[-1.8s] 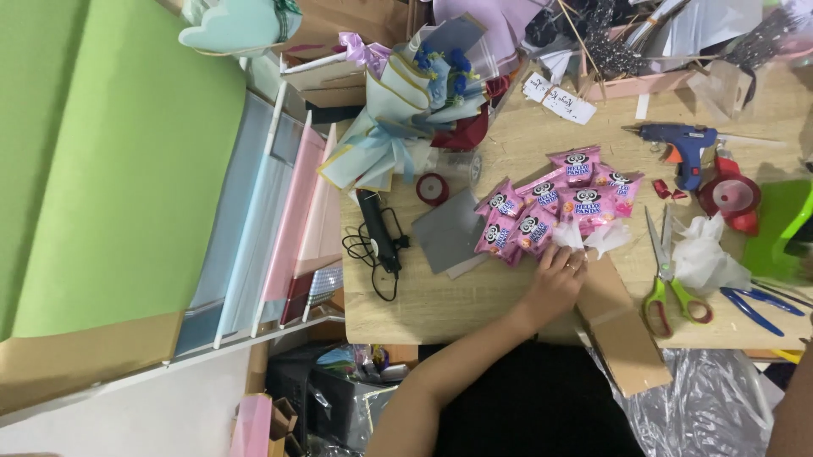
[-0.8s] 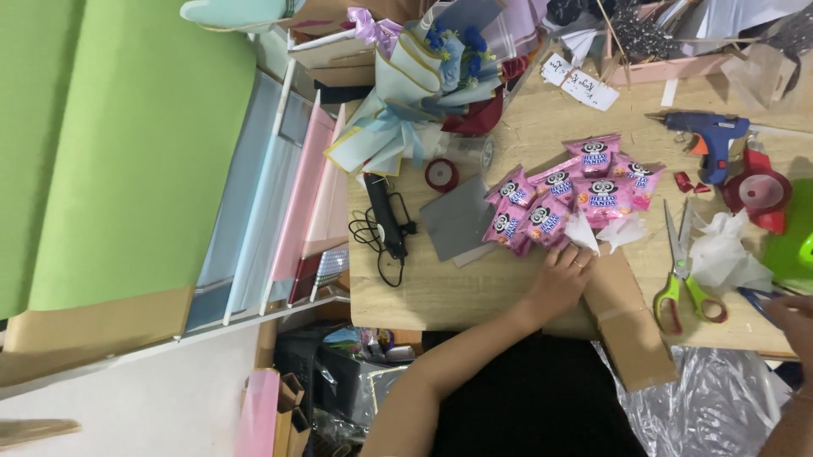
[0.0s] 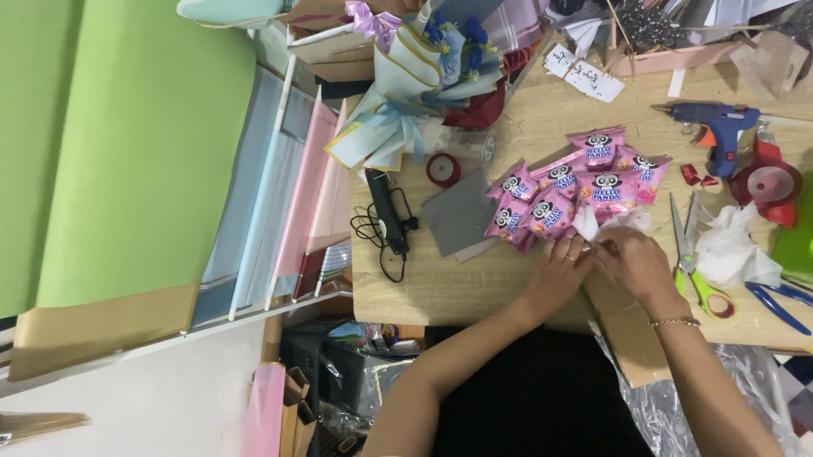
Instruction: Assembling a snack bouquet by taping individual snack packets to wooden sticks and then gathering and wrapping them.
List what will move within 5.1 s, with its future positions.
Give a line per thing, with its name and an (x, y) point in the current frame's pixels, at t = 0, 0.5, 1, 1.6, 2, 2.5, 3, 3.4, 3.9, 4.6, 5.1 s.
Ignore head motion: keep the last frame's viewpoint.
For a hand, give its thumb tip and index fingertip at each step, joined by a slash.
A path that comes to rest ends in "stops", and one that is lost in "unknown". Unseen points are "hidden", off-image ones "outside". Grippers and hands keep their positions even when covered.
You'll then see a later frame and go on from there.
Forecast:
white folded tissue piece: (722, 254) (722, 254) (722, 254) (722, 254) (722, 254) (722, 254) (722, 254) (722, 254) (710, 243) (659, 260) (630, 250)
left hand: (579, 270)/(595, 252) (583, 268)/(594, 255) (589, 268)/(594, 252) (588, 264)/(593, 255) (589, 268)/(594, 247) (580, 276)/(588, 245) (578, 276)/(589, 246) (578, 276)/(587, 246) (575, 263)/(585, 247) (626, 277)/(623, 274) (611, 267)/(612, 269)
right hand: (596, 253)/(595, 245) (592, 247)/(602, 243) (607, 249)/(608, 240) (606, 248)/(611, 242) (609, 249)/(628, 248) (614, 249)/(642, 246) (612, 247)/(628, 246) (620, 248)/(634, 244) (709, 252)/(707, 241) (677, 255)/(662, 255) (628, 271)/(625, 264)

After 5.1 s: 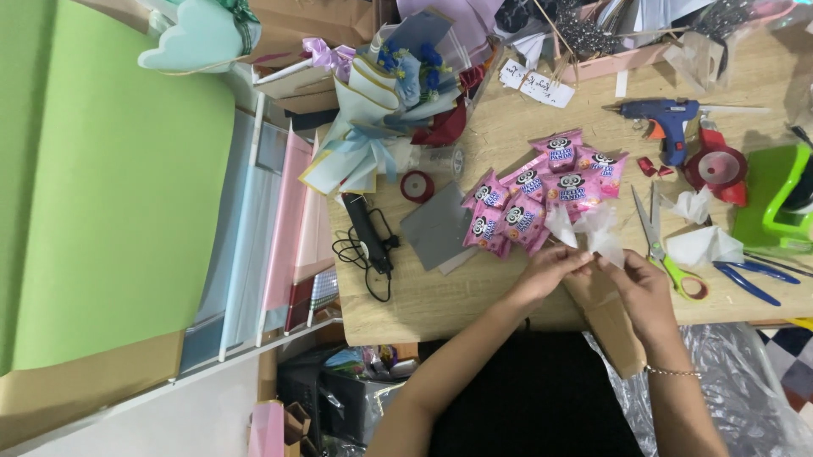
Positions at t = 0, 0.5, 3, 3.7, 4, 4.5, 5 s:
white folded tissue piece: (603, 241) (550, 257) (545, 238) stops
left hand: (589, 260)/(590, 262) (576, 301)/(566, 305) (548, 274)/(554, 260) (540, 276)/(553, 259) (540, 273)/(551, 259) (542, 269)/(550, 259) (550, 264)/(557, 257)
right hand: (604, 262)/(601, 255) (564, 276)/(563, 270) (738, 263)/(754, 254) (557, 274)/(565, 247) (555, 276)/(562, 249) (559, 276)/(574, 248) (560, 280)/(575, 251)

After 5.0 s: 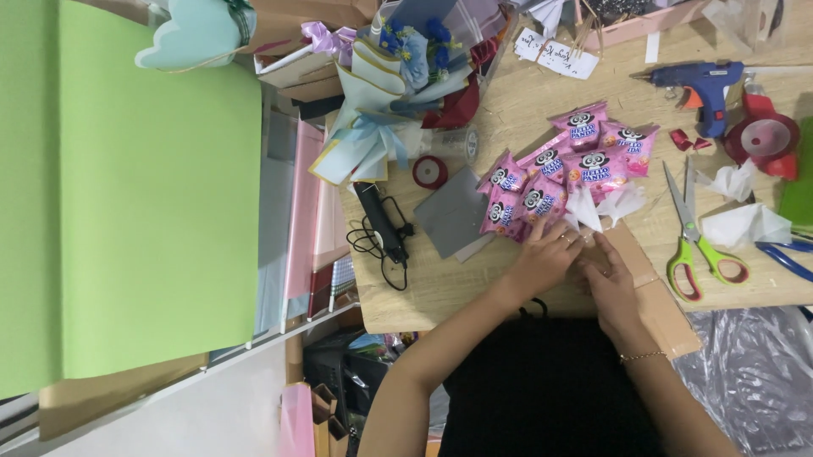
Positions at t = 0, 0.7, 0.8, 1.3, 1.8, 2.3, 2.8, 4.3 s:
left hand: (573, 251)/(581, 243) (582, 252)/(586, 249) (582, 249)/(588, 246) (588, 251)/(587, 247) (577, 249)/(584, 244) (579, 248)/(582, 241) (579, 253)/(582, 249) (555, 243)/(562, 224)
right hand: (585, 265)/(601, 235) (584, 275)/(603, 232) (582, 275)/(602, 232) (575, 275)/(572, 260) (566, 270)/(565, 250) (553, 265)/(573, 245) (550, 257)/(570, 238) (580, 246)/(594, 230)

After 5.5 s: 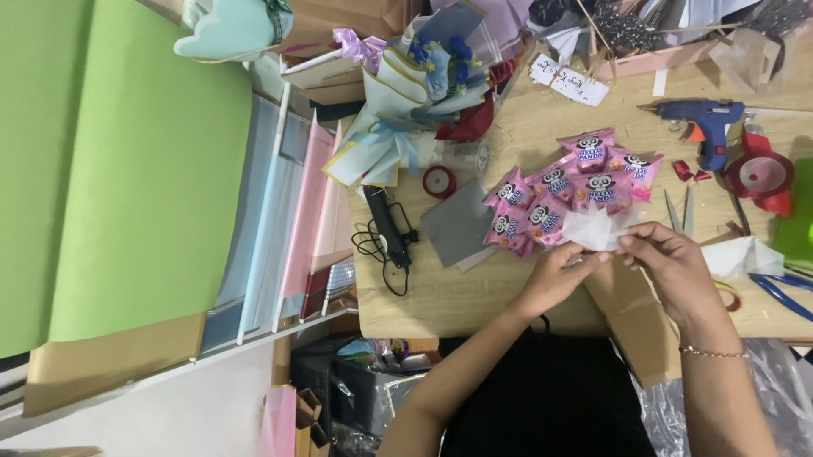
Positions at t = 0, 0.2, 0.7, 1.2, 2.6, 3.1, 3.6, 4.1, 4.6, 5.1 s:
white ruffled tissue piece: (594, 230) (573, 225) (590, 245) (582, 243) (584, 231) stops
left hand: (603, 258)/(608, 251) (587, 248)/(595, 247) (592, 278)/(599, 271) (597, 294)/(597, 297) (580, 271)/(604, 254) (571, 274)/(601, 254) (572, 272)/(599, 256) (571, 276)/(598, 257) (563, 277)/(592, 263) (577, 270)/(591, 261)
right hand: (624, 243)/(624, 237) (622, 246)/(624, 235) (605, 280)/(595, 269) (598, 269)/(598, 266) outside outside outside (639, 284)/(640, 276) (599, 280)/(605, 255) (596, 280)/(618, 250)

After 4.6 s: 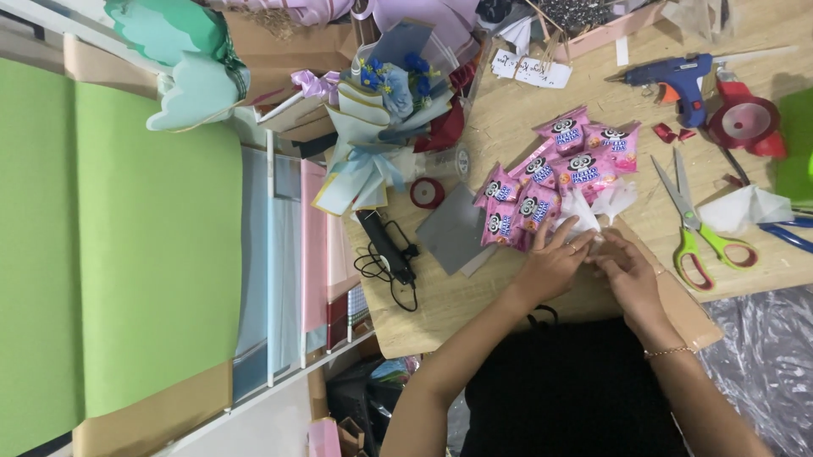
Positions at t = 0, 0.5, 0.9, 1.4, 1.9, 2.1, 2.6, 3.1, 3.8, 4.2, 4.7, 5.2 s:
left hand: (565, 264)/(590, 245) (577, 255)/(590, 243) (578, 253)/(591, 240) (580, 254)/(601, 238) (581, 249)/(604, 236) (584, 252)/(602, 238) (586, 254)/(602, 239) (594, 251)/(601, 240) (589, 241)/(603, 237) stops
right hand: (600, 260)/(602, 234) (599, 261)/(615, 227) (597, 260)/(614, 226) (598, 260)/(614, 227) (596, 278)/(626, 234) (585, 281)/(606, 247) (604, 274)/(608, 229) (607, 270)/(620, 227) (601, 293)/(599, 249) (603, 289)/(589, 253) (596, 270)/(595, 256) (584, 258)/(592, 265)

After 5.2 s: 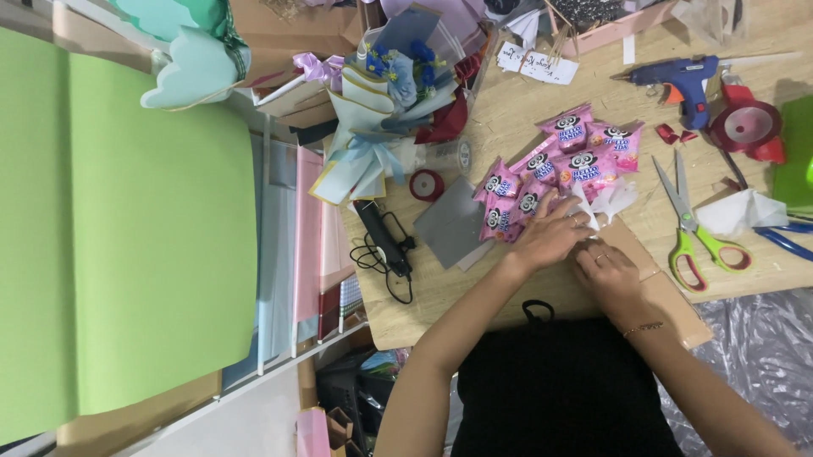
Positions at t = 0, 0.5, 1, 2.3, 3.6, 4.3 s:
white folded tissue piece: (742, 212) (742, 212) (742, 212) (594, 238) (564, 230) (579, 225)
left hand: (585, 238)/(592, 234) (586, 236)/(594, 233) (574, 244)/(594, 242) (582, 230)/(588, 211) (581, 298)/(581, 266) (596, 272)/(614, 249)
right hand: (574, 253)/(582, 259) (587, 248)/(603, 249) (571, 253)/(617, 225) (634, 250)/(622, 228) (593, 309)/(579, 299) (608, 228)/(615, 229)

